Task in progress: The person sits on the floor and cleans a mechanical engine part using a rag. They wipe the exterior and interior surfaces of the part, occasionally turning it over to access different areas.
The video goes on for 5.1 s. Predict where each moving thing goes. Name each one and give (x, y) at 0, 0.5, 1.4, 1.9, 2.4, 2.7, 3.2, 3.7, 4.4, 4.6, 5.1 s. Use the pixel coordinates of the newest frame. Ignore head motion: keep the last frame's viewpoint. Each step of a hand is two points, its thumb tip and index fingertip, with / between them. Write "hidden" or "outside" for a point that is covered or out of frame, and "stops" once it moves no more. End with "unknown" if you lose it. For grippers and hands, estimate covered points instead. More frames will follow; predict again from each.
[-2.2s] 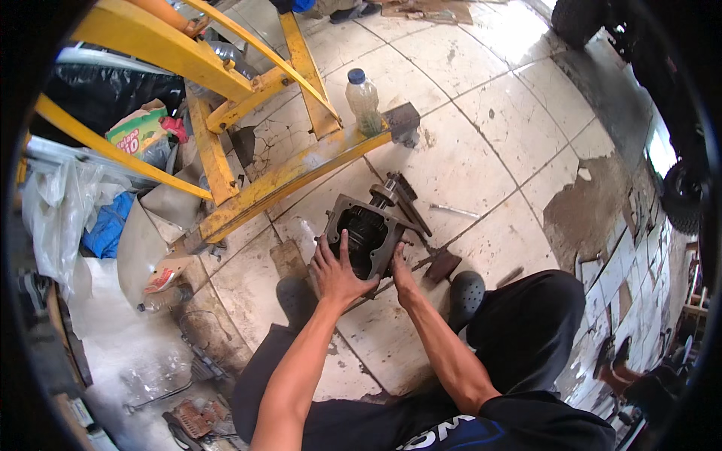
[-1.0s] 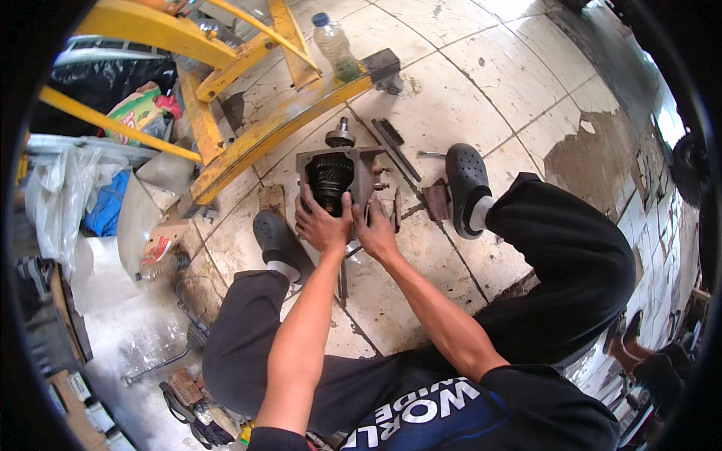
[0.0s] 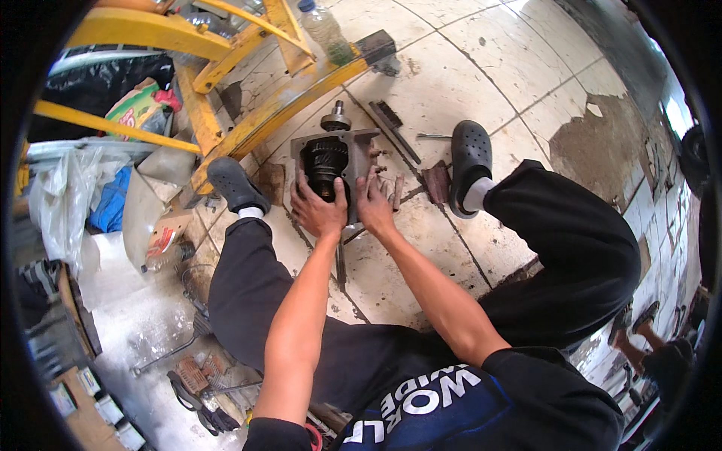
reddish-brown abrasive cloth: (386, 192) (387, 201) (393, 204) (372, 173) (370, 168) (370, 163) (383, 198) (385, 188) (387, 200) stops
right hand: (357, 181)/(376, 170) (360, 188)/(373, 181) (363, 180)/(370, 192) (375, 153)/(372, 168) (372, 150)/(365, 182) (382, 146)/(363, 166) (344, 180)/(371, 177) (347, 194)/(369, 174) (355, 197)/(368, 176) (359, 208)/(367, 188) (357, 205)/(368, 184)

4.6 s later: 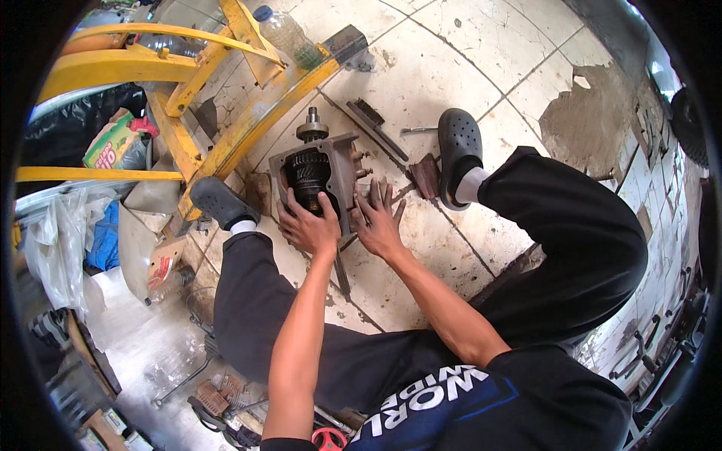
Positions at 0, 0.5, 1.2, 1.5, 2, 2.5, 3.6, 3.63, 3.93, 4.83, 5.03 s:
reddish-brown abrasive cloth: (382, 202) (382, 203) (379, 205) (376, 210) (370, 207) (403, 211) (363, 178) (361, 183) (382, 187) (378, 198) (380, 193)
left hand: (321, 193)/(288, 189) (323, 193)/(289, 190) (322, 190)/(289, 185) (322, 191)/(289, 186) (319, 194)/(287, 190) (315, 190)/(289, 181) (333, 178)/(297, 155) (331, 179)/(294, 159) (331, 183)/(286, 168) (344, 182)/(292, 176) (344, 180)/(292, 174)
right hand: (351, 212)/(357, 190) (348, 210)/(357, 185) (348, 202)/(361, 180) (340, 208)/(363, 186) (333, 203)/(365, 182) (400, 183)/(399, 192) (362, 181)/(360, 177) (360, 184)/(358, 181) (379, 191)/(383, 197) (382, 211)/(377, 202) (386, 206)/(380, 196)

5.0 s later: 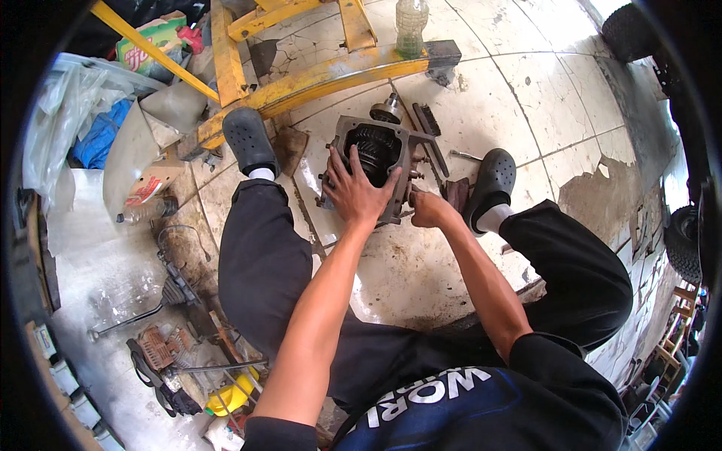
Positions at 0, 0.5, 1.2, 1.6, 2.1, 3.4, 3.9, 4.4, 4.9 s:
reddish-brown abrasive cloth: (413, 197) (413, 196) (405, 192) (401, 198) (397, 197) (400, 199) (400, 200) (403, 202) (406, 196)
right hand: (415, 211)/(411, 200) (415, 214)/(412, 203) (408, 209)/(407, 204) (398, 214)/(398, 203) (397, 213)/(398, 192) (404, 209)/(402, 207) (403, 215)/(402, 209) (404, 211)/(400, 200) (408, 211)/(406, 194)

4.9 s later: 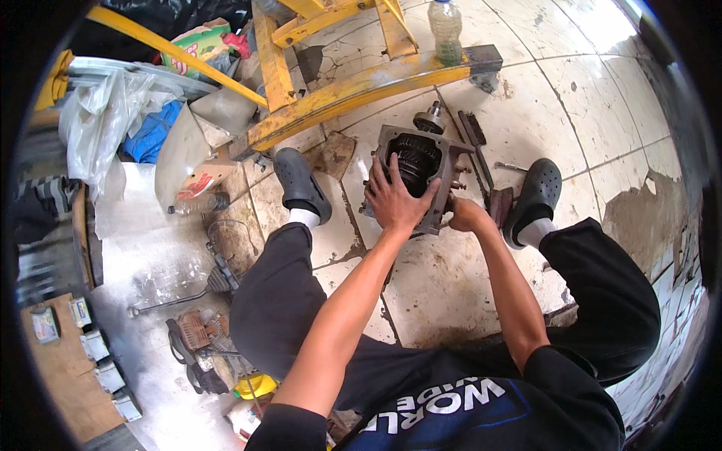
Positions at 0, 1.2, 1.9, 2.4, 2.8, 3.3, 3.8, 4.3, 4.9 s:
stained wooden block: (335, 156) (365, 171) (368, 138) (415, 113) stops
left hand: (437, 181)/(391, 153) (368, 187)/(365, 174) (354, 134)/(375, 130) (430, 209)/(372, 175) (436, 205)/(371, 176) (437, 204)/(371, 174) (441, 203)/(374, 172) (437, 208)/(373, 172) (430, 206)/(369, 168)

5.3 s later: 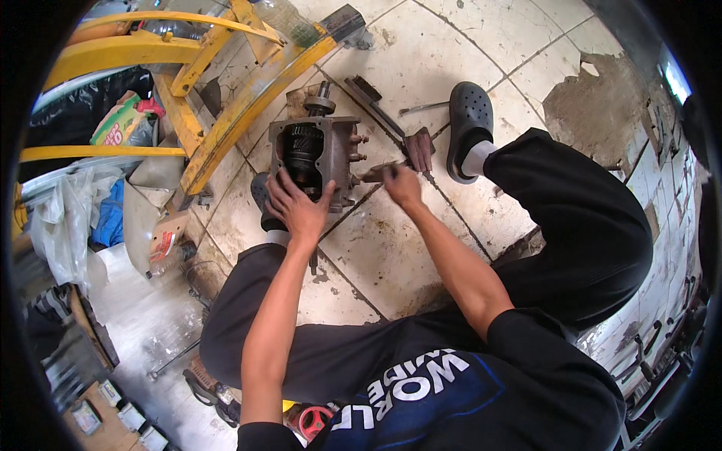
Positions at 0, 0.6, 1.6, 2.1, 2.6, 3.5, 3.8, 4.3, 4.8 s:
reddish-brown abrasive cloth: (378, 174) (391, 163) (358, 180) (365, 175) (367, 172) (369, 183) (373, 179) stops
left hand: (335, 190)/(284, 174) (354, 194)/(351, 190) (308, 172)/(272, 173) (310, 169)/(273, 169) (309, 171)/(274, 170) (308, 174)/(273, 174) stops
right hand: (381, 171)/(385, 168) (387, 158)/(387, 159) (365, 191)/(367, 191) (378, 189)/(374, 185) (366, 184)/(363, 180) (371, 188)/(373, 186) (376, 184)/(378, 183) (378, 177)/(377, 176) (382, 182)/(380, 178)

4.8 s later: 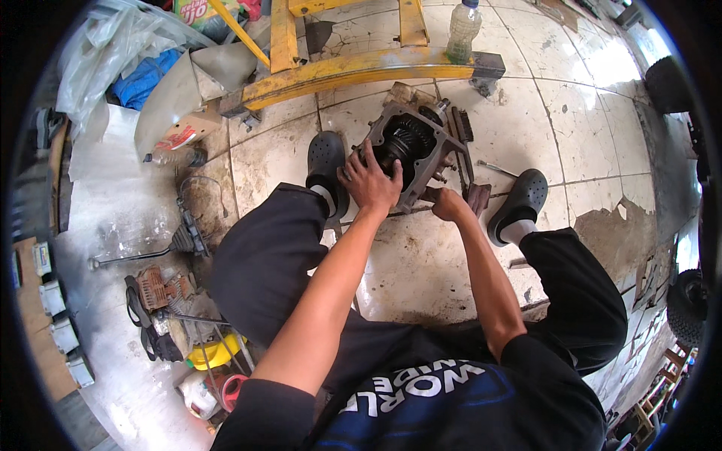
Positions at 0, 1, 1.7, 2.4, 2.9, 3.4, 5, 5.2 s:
grey metal gearbox housing with gears: (405, 151) (418, 166) (418, 166) (418, 166) (418, 166) (418, 166) (407, 151) (405, 150)
reddish-brown abrasive cloth: (431, 195) (466, 209) (463, 248) (427, 256) (431, 245) (407, 226) (472, 183) (426, 180)
left hand: (396, 165)/(365, 140) (440, 184)/(454, 190) (465, 253)/(460, 220) (393, 229)/(390, 215) (379, 224)/(377, 211) (360, 229)/(358, 217) (397, 163)/(359, 146) (395, 159)/(355, 146)
right hand: (434, 205)/(433, 200) (489, 218)/(480, 202) (473, 246)/(461, 225) (473, 264)/(440, 232) (475, 270)/(442, 224) (445, 231)/(430, 209) (460, 179)/(462, 177) (424, 180)/(431, 170)

